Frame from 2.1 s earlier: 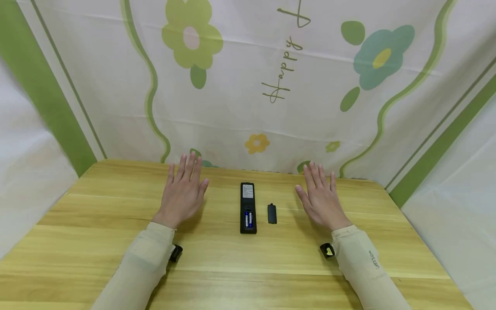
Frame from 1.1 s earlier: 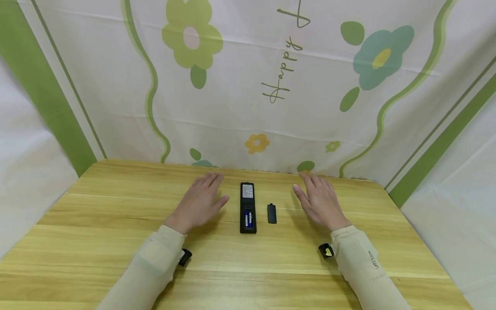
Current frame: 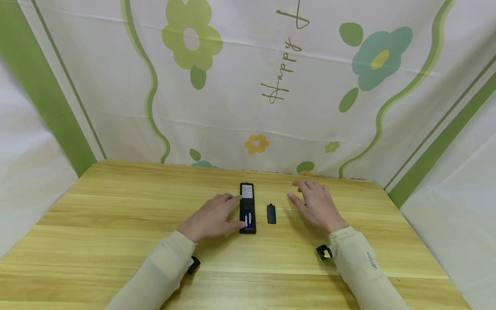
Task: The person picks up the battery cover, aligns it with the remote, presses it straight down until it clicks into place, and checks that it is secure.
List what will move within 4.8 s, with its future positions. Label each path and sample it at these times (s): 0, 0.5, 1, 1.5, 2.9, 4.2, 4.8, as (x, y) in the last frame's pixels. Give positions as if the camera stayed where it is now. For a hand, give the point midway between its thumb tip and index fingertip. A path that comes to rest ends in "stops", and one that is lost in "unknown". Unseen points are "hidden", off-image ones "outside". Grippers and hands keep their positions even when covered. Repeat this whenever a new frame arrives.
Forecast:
right hand: (291, 191) (288, 194) (281, 199) (274, 211) (268, 215) (270, 210) (272, 209)

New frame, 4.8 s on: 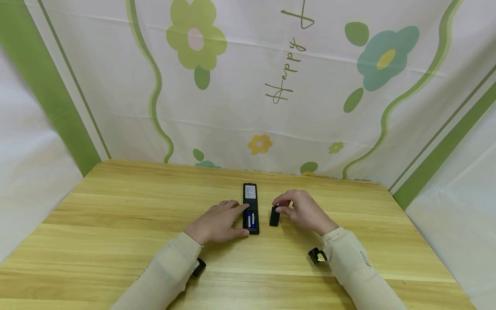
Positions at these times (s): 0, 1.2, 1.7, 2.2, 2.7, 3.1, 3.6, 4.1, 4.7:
black battery cover: (275, 216) (267, 214) (256, 216) (254, 217) stops
right hand: (275, 209) (268, 208) (257, 209) (255, 209) (254, 211) (252, 211) (252, 211) (251, 212) (250, 215)

